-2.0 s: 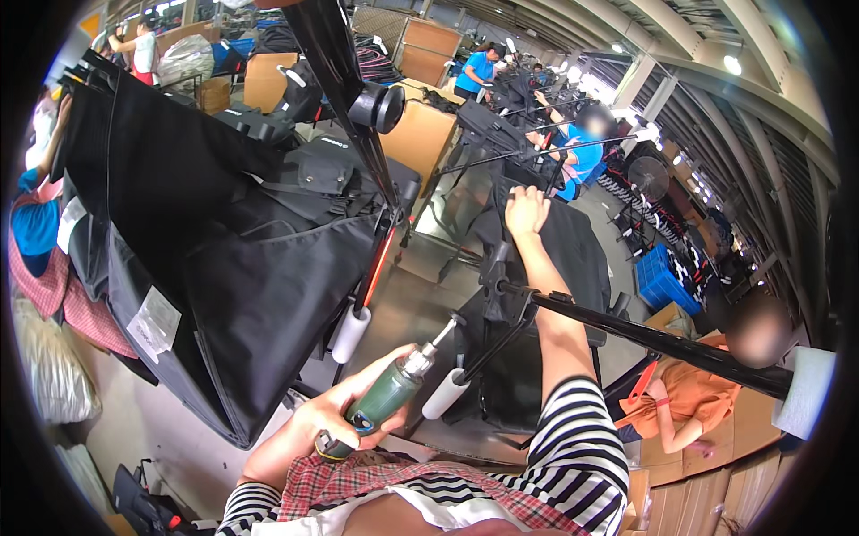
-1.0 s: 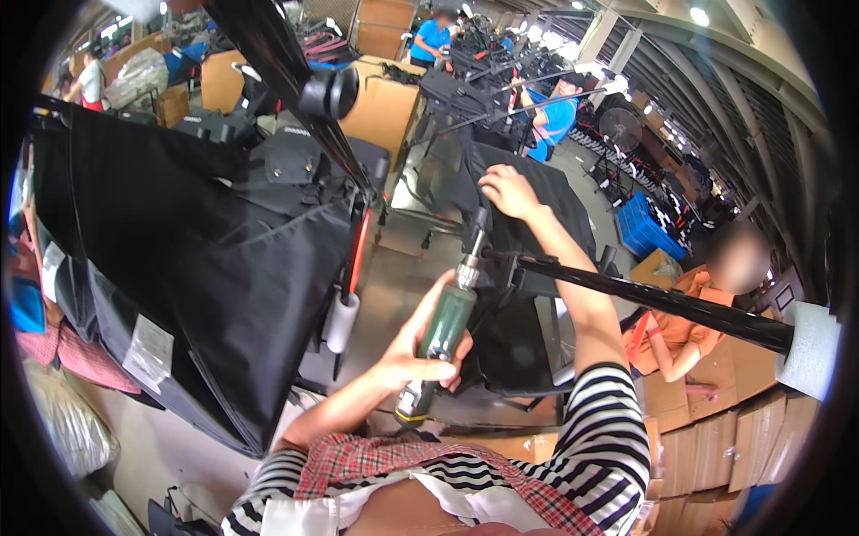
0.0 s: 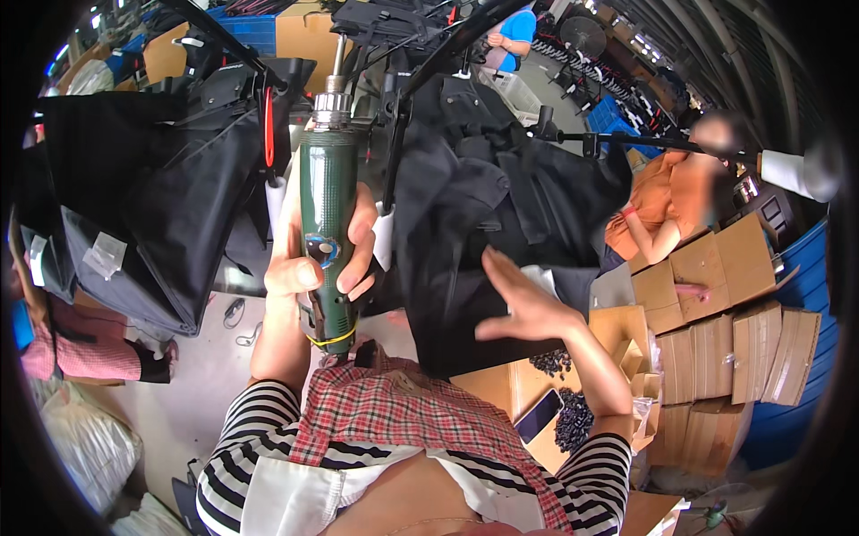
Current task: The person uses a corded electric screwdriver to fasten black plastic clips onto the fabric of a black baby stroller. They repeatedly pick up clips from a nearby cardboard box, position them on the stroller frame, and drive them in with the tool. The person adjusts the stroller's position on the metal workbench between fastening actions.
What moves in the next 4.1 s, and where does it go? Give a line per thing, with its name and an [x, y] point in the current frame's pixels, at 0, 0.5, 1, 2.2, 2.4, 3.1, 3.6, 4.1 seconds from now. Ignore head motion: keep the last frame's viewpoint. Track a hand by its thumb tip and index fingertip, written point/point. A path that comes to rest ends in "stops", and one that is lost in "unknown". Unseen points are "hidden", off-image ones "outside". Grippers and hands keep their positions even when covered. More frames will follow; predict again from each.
green electric screwdriver: [329, 214] [323, 230] [300, 219] [297, 239] [273, 249] [359, 214] [342, 226] [298, 215]
black baby stroller: [497, 214] [462, 201] [461, 176] [467, 183] [468, 200] [572, 248] [566, 237] [464, 184]
small black plastic clip: [342, 29] hidden hidden hidden hidden hidden hidden [291, 17]
left hand: [315, 277]/[338, 145] [349, 300]/[321, 149] [318, 278]/[314, 139] [319, 322]/[297, 143] [305, 408]/[274, 147] [408, 392]/[315, 118] [388, 418]/[278, 127] [340, 360]/[265, 132]
right hand: [480, 333]/[492, 255] [474, 174]/[482, 169] [495, 168]/[496, 168] [498, 166]/[498, 169] [495, 170]/[497, 174] [496, 170]/[495, 171] [497, 168]/[497, 167] [524, 21]/[523, 13]

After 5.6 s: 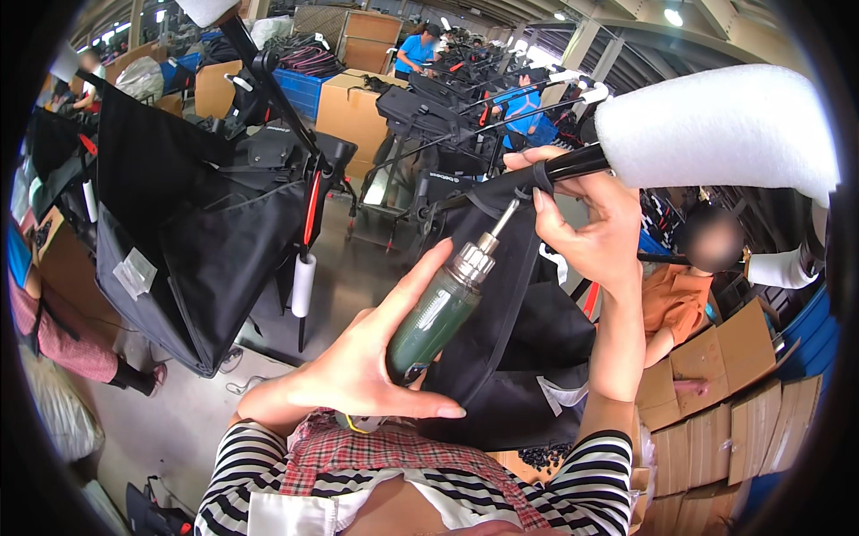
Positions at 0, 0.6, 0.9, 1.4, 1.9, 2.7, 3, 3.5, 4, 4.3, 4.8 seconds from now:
green electric screwdriver: [432, 319] [453, 331] [457, 332] [455, 329] [448, 333] [451, 329] [453, 333] [449, 333] [466, 406] [475, 427] [470, 437]
black baby stroller: [517, 301] [523, 314] [528, 314] [529, 321] [526, 319] [524, 315] [524, 319] [523, 318] [488, 312] stops
small black plastic clip: [521, 196] [532, 189] [533, 185] [537, 186] [537, 185] [540, 183] [539, 186] [537, 182] hidden hidden hidden
left hand: [453, 417]/[439, 252] [476, 401]/[472, 250] [471, 389]/[491, 257] [465, 383]/[485, 253] [431, 379]/[493, 272] [447, 377]/[494, 263] [454, 381]/[495, 265] [451, 381]/[490, 265] [422, 460]/[497, 345] [448, 467]/[492, 382] [440, 493]/[493, 398]
right hand: [541, 195]/[530, 167] [546, 195]/[538, 154] [547, 195]/[540, 155] [543, 195]/[543, 154] [543, 192]/[543, 154] [554, 193]/[547, 152] [543, 192]/[542, 156] [546, 193]/[543, 158] [624, 342]/[620, 341] [525, 454]/[527, 450] [633, 407]/[633, 406]

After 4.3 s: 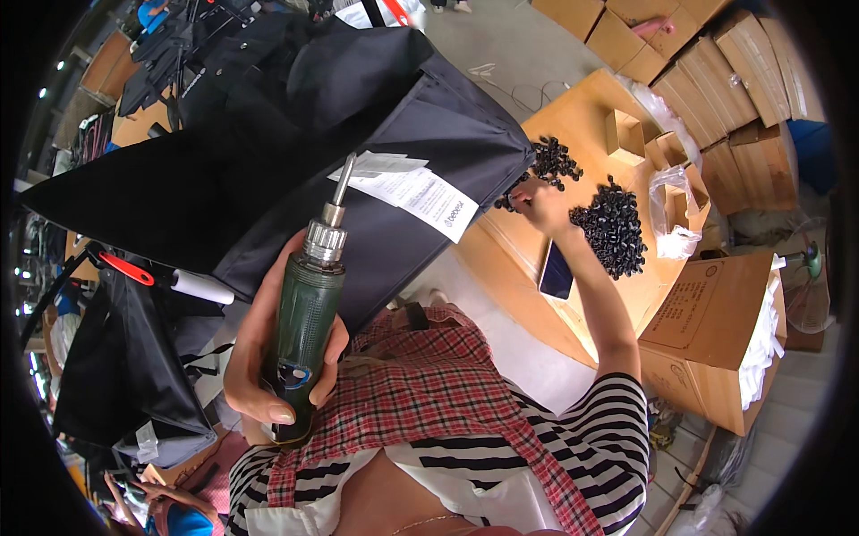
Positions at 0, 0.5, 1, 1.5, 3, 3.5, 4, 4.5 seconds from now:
green electric screwdriver: [306, 322] [302, 346] [254, 357] [225, 372] [123, 316] [97, 315] [82, 254] [106, 295]
black baby stroller: [315, 134] [315, 134] [315, 134] [315, 134] [313, 110] [290, 124] [301, 126] [280, 130]
small black plastic clip: hidden [566, 77] [268, 184] [218, 215] hidden hidden hidden hidden
left hand: [293, 412]/[303, 232] [319, 439]/[305, 259] [287, 445]/[253, 270] [260, 449]/[220, 289] [132, 348]/[95, 250] [101, 338]/[66, 265] [80, 253]/[48, 225] [129, 304]/[69, 256]
right hand: [517, 203]/[515, 196] [572, 80]/[570, 77] [271, 185]/[270, 177] [216, 214]/[225, 208] [108, 132]/[91, 132] [81, 173]/[76, 152] [94, 168]/[88, 156] [77, 173]/[62, 163]

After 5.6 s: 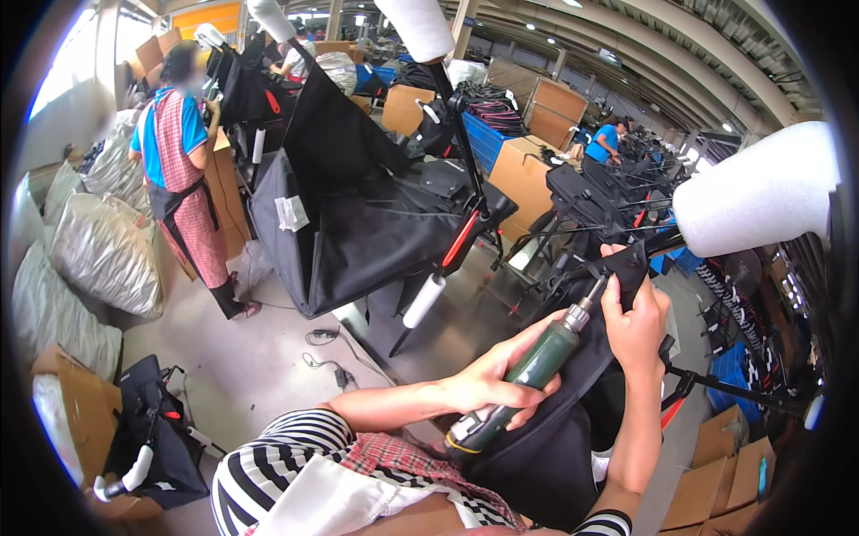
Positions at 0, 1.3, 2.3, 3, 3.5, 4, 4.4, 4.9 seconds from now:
green electric screwdriver: [530, 371] [393, 405] [560, 452] [606, 429] [607, 422] [608, 427] [550, 437] [424, 431]
black baby stroller: [584, 402] [622, 411] [587, 379] [659, 443] [664, 446] [660, 410] [627, 373] [581, 375]
left hand: [539, 407]/[567, 313] [413, 413]/[429, 377] [588, 451]/[594, 429] [624, 432]/[640, 404] [624, 426]/[645, 398] [621, 434]/[643, 409] [588, 447]/[559, 457] [480, 473]/[492, 471]
right hand: [616, 280]/[612, 251] [668, 383]/[683, 354] [503, 442]/[505, 433] unknown

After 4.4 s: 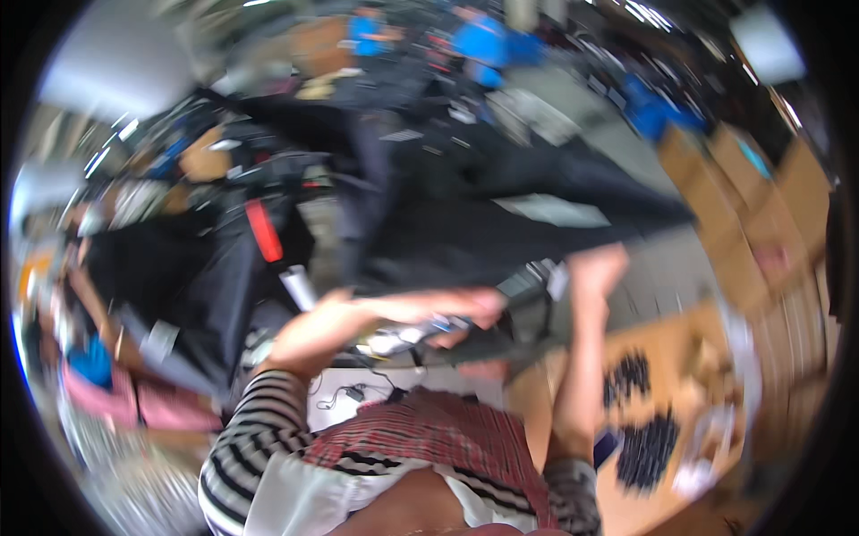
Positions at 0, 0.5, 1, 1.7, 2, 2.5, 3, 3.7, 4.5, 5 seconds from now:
green electric screwdriver: [450, 319] [388, 389] [360, 418] [326, 394] [334, 352] [380, 346] [376, 338] [372, 378] [420, 402] [411, 389]
black baby stroller: [456, 201] [448, 236] [354, 253] [189, 273] [192, 265] stops
black baby stroller: hidden [370, 89] [370, 89] [370, 89] [370, 89] [402, 100] [383, 134] [442, 195] [473, 202] [473, 202]
left hand: [494, 299]/[489, 325] [467, 382]/[483, 368] [384, 392]/[389, 377] [336, 364]/[341, 356] [334, 340]/[347, 333] [393, 313]/[395, 314] [389, 321]/[400, 318] [378, 378]/[387, 377] [428, 403]/[436, 392] [419, 399]/[441, 366]
right hand: [576, 239]/[587, 239] [528, 199]/[538, 182] [421, 191]/[426, 177] [273, 241]/[272, 246] [360, 239]/[363, 241] [471, 79]/[471, 92] [385, 170]/[398, 179] [409, 307]/[430, 297] [600, 373]/[599, 371] [584, 321]/[584, 321]

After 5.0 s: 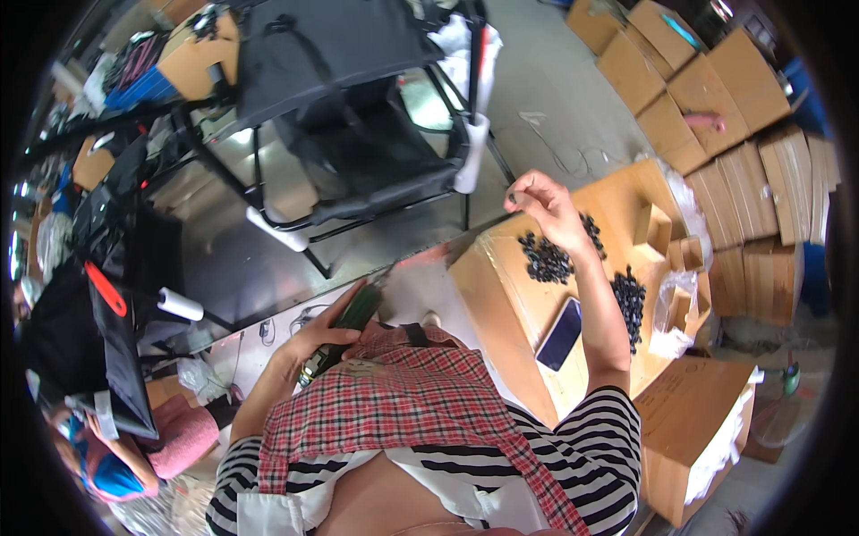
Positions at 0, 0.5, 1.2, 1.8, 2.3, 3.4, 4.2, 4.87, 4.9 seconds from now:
green electric screwdriver: [344, 328] [265, 317] [185, 283] [175, 244] [191, 201] [127, 303] [137, 278] [116, 311] [115, 307]
black baby stroller: [349, 94] [349, 94] [342, 57] [323, 70] [324, 67] [364, 176] [178, 218] [209, 211] [210, 212]
small black plastic clip: [513, 198] [316, 195] [188, 187] [180, 156] [192, 104] [62, 210] [92, 169] [64, 149] [61, 147]
left hand: [355, 340]/[367, 287] [279, 368]/[278, 250] [175, 334]/[198, 229] [160, 281]/[194, 198] [175, 230]/[212, 146] [131, 349]/[124, 252] [135, 318]/[130, 214] [145, 395]/[108, 219] [147, 396]/[107, 220]
right hand: [515, 196]/[515, 196] [315, 184]/[316, 187] [284, 53]/[289, 45] [278, 26]/[281, 25] [258, 264]/[239, 246] [353, 333]/[356, 246] unknown

